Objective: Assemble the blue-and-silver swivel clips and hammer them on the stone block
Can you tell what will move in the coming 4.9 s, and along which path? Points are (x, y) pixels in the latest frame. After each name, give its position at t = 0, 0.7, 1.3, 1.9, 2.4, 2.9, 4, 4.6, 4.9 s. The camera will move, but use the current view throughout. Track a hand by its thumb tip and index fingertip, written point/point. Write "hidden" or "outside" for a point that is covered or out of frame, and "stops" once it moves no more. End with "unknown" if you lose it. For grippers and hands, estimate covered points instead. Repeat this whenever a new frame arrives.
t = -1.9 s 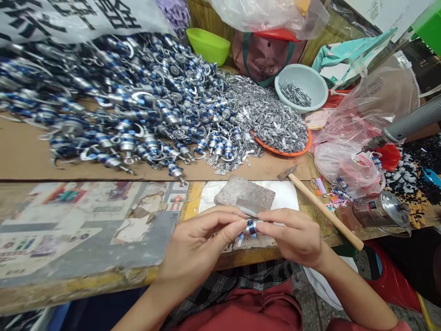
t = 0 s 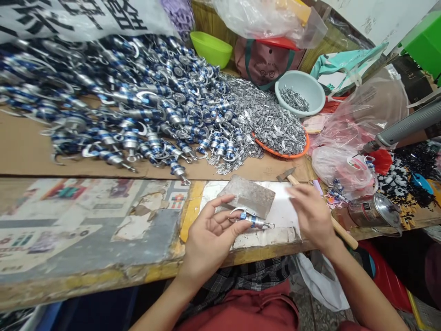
blue-and-silver swivel clip: (252, 220) (252, 219) (254, 218) (254, 213) (252, 217) (247, 212) (255, 219) (254, 220) (250, 216)
wooden-handled hammer: (317, 205) (303, 208) (303, 205) (307, 204) (307, 204) (307, 204) (307, 204) hidden hidden
left hand: (251, 218)/(232, 198) (251, 219)/(232, 198) (251, 219)/(236, 201) (246, 219)/(249, 214) (244, 221)/(249, 214) (245, 221)/(250, 200) (251, 226)/(253, 212) (256, 224)/(233, 192) (254, 223)/(229, 191)
right hand: (293, 202)/(281, 193) (307, 224)/(303, 199) (302, 215)/(296, 198) (260, 160)/(257, 163) (269, 162)/(265, 166) (251, 212)/(251, 223) (263, 232)/(256, 229) (266, 164)/(261, 167) (261, 185)/(256, 187)

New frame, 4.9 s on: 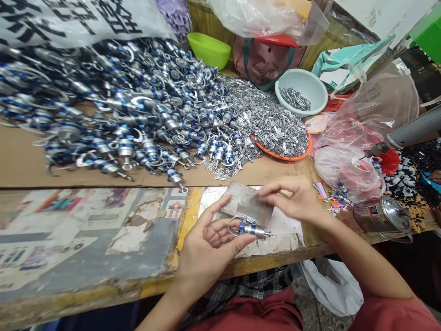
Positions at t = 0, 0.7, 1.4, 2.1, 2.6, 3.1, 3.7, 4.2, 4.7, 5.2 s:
blue-and-silver swivel clip: (249, 228) (250, 228) (249, 228) (142, 241) (6, 257) stops
blue-and-silver swivel clip: (174, 176) (174, 176) (174, 176) (174, 176) (201, 189) (237, 224) (235, 228) (245, 229) stops
wooden-handled hammer: hidden (316, 217) (303, 236) (313, 206) (316, 221) stops
right hand: (261, 191)/(256, 193) (291, 212)/(278, 203) (302, 238)/(282, 217) (297, 195)/(294, 184) (255, 167)/(247, 167) (265, 160)/(256, 159) (249, 222)/(236, 225) (260, 237)/(246, 234) (260, 237)/(246, 235) (258, 221)/(252, 215)

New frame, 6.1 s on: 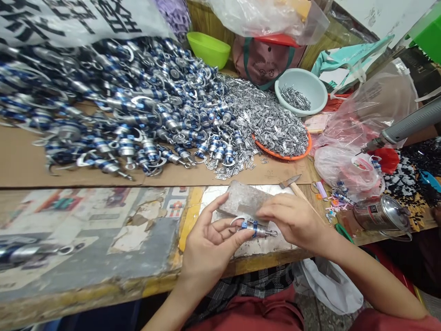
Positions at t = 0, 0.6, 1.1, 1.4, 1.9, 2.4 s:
blue-and-silver swivel clip: (254, 228) (250, 228) (252, 229) (252, 227) (252, 228) (260, 213)
wooden-handled hammer: (312, 211) (312, 211) (309, 215) (305, 235) (304, 229) hidden
left hand: (253, 228)/(226, 195) (254, 227)/(227, 196) (253, 226)/(226, 196) (253, 227)/(226, 196) (254, 226)/(227, 196) (259, 218)/(258, 217)
right hand: (268, 212)/(256, 219) (279, 220)/(260, 221) (303, 222)/(295, 203) (307, 239)/(286, 219) (299, 228)/(285, 208) (265, 179)/(261, 174)

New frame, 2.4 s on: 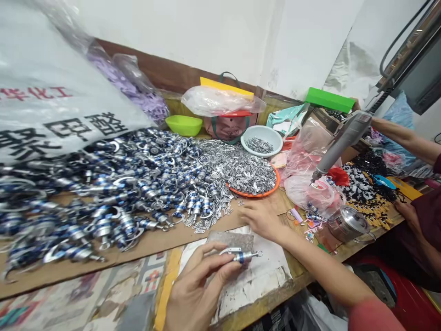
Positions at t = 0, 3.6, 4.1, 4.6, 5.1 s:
blue-and-silver swivel clip: (240, 257) hidden hidden (238, 240) (231, 257)
green perforated plastic tray: (329, 100) (285, 121) (287, 116) stops
right hand: (243, 220)/(239, 215) (280, 140)/(272, 140) (299, 121)/(294, 114) (255, 220)/(251, 207) (227, 214)/(227, 206)

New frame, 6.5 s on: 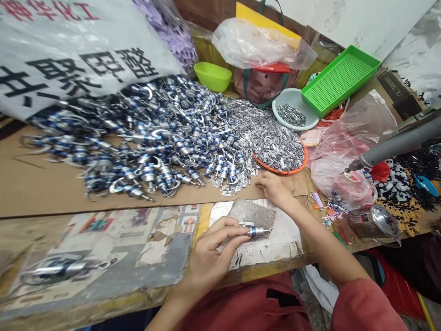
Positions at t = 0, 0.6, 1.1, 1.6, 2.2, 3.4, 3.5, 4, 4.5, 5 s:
blue-and-silver swivel clip: (253, 231) (244, 227) (251, 231) (253, 238) (257, 242) (253, 245) (252, 244) (254, 242) stops
left hand: (242, 236)/(249, 234) (243, 233)/(246, 214) (242, 234)/(243, 232) (253, 245)/(249, 224) (258, 240)/(240, 215) (250, 245)/(238, 215) (250, 245)/(239, 216) (252, 242)/(241, 213) stops
right hand: (258, 183)/(255, 186) (261, 227)/(257, 237) (261, 244)/(249, 245) (262, 250)/(258, 242) (256, 184)/(247, 169) (261, 210)/(257, 208) (262, 211)/(257, 208) (265, 225)/(261, 228) (249, 235)/(257, 236) (255, 229)/(245, 226)

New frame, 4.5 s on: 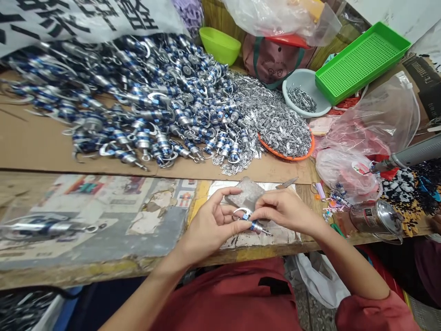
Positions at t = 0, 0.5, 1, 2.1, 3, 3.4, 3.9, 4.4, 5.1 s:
wooden-handled hammer: (306, 207) (306, 207) (306, 207) (299, 227) (315, 229) (322, 230) stops
left hand: (253, 222)/(240, 193) (253, 223)/(240, 194) (253, 222)/(241, 192) (255, 223)/(241, 192) (245, 221)/(246, 221) (249, 218)/(250, 220) (249, 222)/(242, 205) (248, 224)/(253, 226) (248, 222)/(249, 228)
right hand: (249, 216)/(257, 218) (255, 211)/(245, 208) (254, 211)/(249, 216) (306, 241)/(291, 223) (266, 163)/(256, 158) (269, 160)/(262, 154) (262, 214)/(251, 200) (263, 234)/(258, 230) (266, 231)/(250, 232)

